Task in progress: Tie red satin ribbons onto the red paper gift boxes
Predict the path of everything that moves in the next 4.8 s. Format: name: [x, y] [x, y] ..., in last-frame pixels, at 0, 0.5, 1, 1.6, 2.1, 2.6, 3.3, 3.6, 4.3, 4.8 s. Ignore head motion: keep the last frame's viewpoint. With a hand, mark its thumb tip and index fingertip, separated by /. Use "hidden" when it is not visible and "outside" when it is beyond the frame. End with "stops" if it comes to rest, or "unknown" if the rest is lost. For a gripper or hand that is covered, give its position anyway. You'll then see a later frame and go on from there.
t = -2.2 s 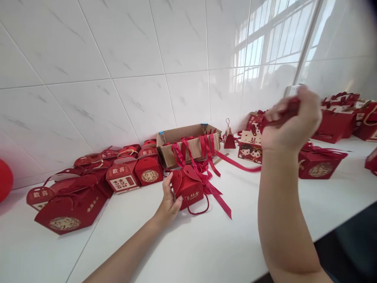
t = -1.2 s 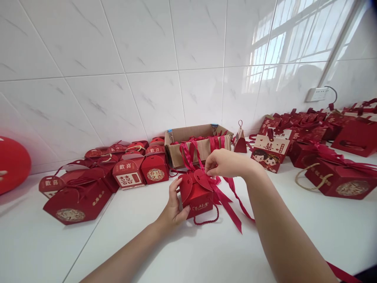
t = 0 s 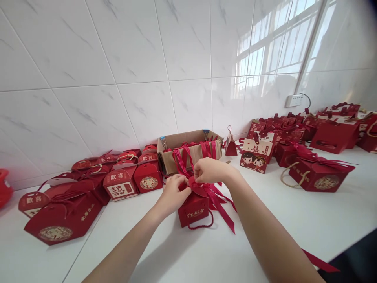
red hexagonal gift box with gold lettering: [193, 205] [191, 204] [191, 204] [186, 201] stops
red satin ribbon: [223, 197] [221, 185] [207, 161] [199, 189] [204, 195] [209, 201] [195, 185] [188, 184] stops
left hand: [189, 187]/[190, 189] [173, 166]/[174, 170] [186, 197]/[176, 199] [167, 188]/[170, 189] [167, 189]/[168, 192] [169, 188]/[171, 194] [134, 166]/[132, 157] [174, 185]/[174, 186] [179, 184]/[175, 189] [175, 181]/[172, 183]
right hand: [201, 183]/[199, 183] [183, 170]/[176, 169] [217, 128]/[214, 133] [184, 171]/[181, 174] [183, 177]/[180, 179] [178, 183]/[173, 184] [208, 188]/[204, 182] [201, 190]/[204, 185] [199, 180]/[196, 181] [192, 177]/[200, 181]

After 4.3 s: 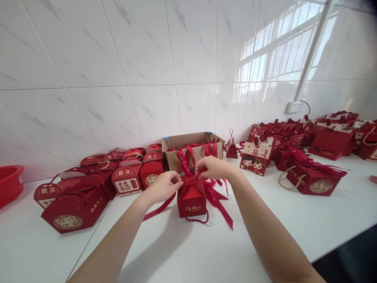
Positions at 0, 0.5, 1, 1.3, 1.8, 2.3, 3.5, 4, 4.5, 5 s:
red hexagonal gift box with gold lettering: [192, 198] [191, 199] [190, 199] [190, 200] [190, 200] [190, 199] [182, 203] [181, 210] [185, 212] [186, 215]
red satin ribbon: [192, 181] [190, 181] [189, 182] [190, 182] [189, 182] [190, 181] [186, 175] [189, 180] [192, 185] [193, 186]
left hand: [183, 181]/[179, 186] [180, 178]/[177, 180] [177, 186]/[178, 188] [177, 184]/[179, 186] [178, 180]/[177, 175] [178, 184]/[175, 181] [170, 139]/[176, 150] [175, 137]/[180, 150] [179, 138]/[169, 149] [175, 135]/[169, 148]
right hand: [202, 178]/[199, 179] [195, 175]/[203, 179] [198, 182]/[207, 184] [197, 179]/[211, 181] [197, 177]/[209, 182] [208, 184]/[218, 178] [201, 140]/[194, 133] [204, 140]/[197, 133] stops

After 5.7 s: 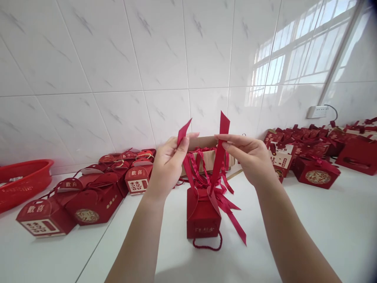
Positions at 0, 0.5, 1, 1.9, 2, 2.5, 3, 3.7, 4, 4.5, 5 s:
red hexagonal gift box with gold lettering: [203, 214] [211, 218] [211, 218] [208, 213] stops
red satin ribbon: [209, 186] [214, 191] [214, 191] [210, 194] [210, 194] [209, 194] [205, 176] [205, 173] [206, 167] [207, 195] [206, 195]
left hand: [190, 138]/[198, 137] [196, 144]/[188, 146] [190, 139]/[191, 147] [185, 138]/[185, 147] [185, 138]/[185, 146] [197, 141]/[198, 151] [214, 157]/[211, 163] [205, 152]/[204, 163] [205, 156]/[204, 171] [147, 207]/[150, 197] [192, 201]/[189, 194]
right hand: [225, 145]/[218, 137] [227, 143]/[222, 134] [225, 145]/[221, 136] [227, 144]/[223, 134] [227, 143]/[222, 134] [222, 146]/[216, 135] [212, 151]/[203, 149] [217, 161]/[206, 163] [213, 157]/[204, 157] [263, 185]/[257, 189] [222, 185]/[220, 183]

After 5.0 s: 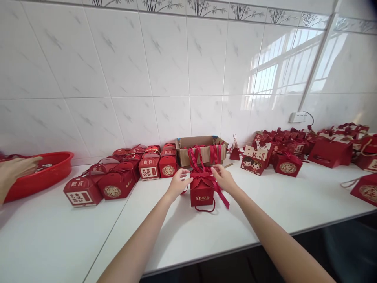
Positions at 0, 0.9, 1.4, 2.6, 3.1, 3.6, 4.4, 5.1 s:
red hexagonal gift box with gold lettering: [201, 191] [202, 194] [199, 199] [196, 202] [195, 201] [192, 199] [194, 206] [197, 204]
red satin ribbon: [201, 175] [202, 181] [198, 181] [195, 186] [193, 184] [195, 182] [195, 187] [196, 187]
left hand: [191, 178]/[189, 175] [188, 185]/[186, 193] [192, 180]/[197, 180] [194, 185]/[198, 186] [184, 183]/[185, 185] [190, 180]/[189, 187] [192, 181]/[184, 189] [185, 184]/[186, 188]
right hand: [212, 169]/[212, 169] [213, 178]/[221, 184] [206, 177]/[211, 185] [200, 189]/[202, 190] [205, 188]/[207, 188] [204, 182]/[204, 185] [209, 189]/[211, 196] [211, 190]/[214, 197]

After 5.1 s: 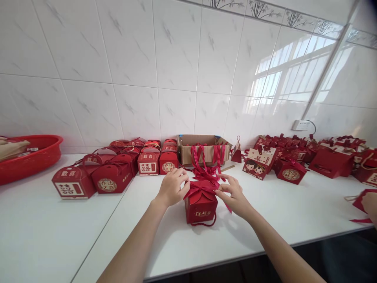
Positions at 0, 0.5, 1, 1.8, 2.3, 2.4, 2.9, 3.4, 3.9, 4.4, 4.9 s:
red hexagonal gift box with gold lettering: [201, 205] [207, 206] [207, 205] [207, 206] [212, 207] [223, 202] [293, 179] stops
red satin ribbon: [201, 187] [207, 187] [204, 184] [204, 187] [212, 189] [225, 185] [295, 168] stops
red hexagonal gift box with gold emblem: [168, 163] [168, 163] [168, 163] [168, 163] [168, 163] [168, 163] [168, 163] [168, 163] [177, 165] stops
left hand: [189, 182]/[189, 187] [198, 188]/[197, 182] [203, 189]/[193, 198] [202, 193]/[197, 202] [201, 187]/[196, 199] [200, 184]/[194, 197] [195, 189]/[191, 193] [175, 179]/[165, 166] [176, 171]/[169, 159] [177, 171]/[167, 160] [178, 171]/[162, 158]
right hand: [217, 191]/[220, 199] [220, 182]/[219, 182] [208, 189]/[206, 191] [207, 190]/[206, 192] [220, 216]/[222, 179] [230, 207]/[233, 179] [269, 192]/[285, 183] [267, 196]/[268, 191] [268, 196]/[268, 190] unknown

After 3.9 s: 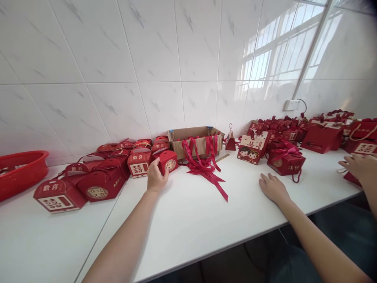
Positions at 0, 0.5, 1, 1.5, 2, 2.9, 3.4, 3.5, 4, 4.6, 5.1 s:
red hexagonal gift box with gold emblem: [168, 162] [166, 163] [167, 163] [171, 166] [179, 172] [178, 172] [181, 174] stops
red satin ribbon: [216, 184] [216, 184] [216, 184] [216, 184] [221, 198] [214, 202] [246, 126] [248, 117] [206, 175] [209, 180] [209, 181]
left hand: [168, 168]/[159, 157] [170, 168]/[157, 158] [171, 168]/[153, 157] [174, 173]/[157, 160] [178, 179]/[165, 160] [179, 180]/[167, 161] [181, 185]/[166, 161] [181, 186]/[169, 162] [172, 166]/[171, 157] [180, 164]/[181, 161] [186, 155]/[187, 157]

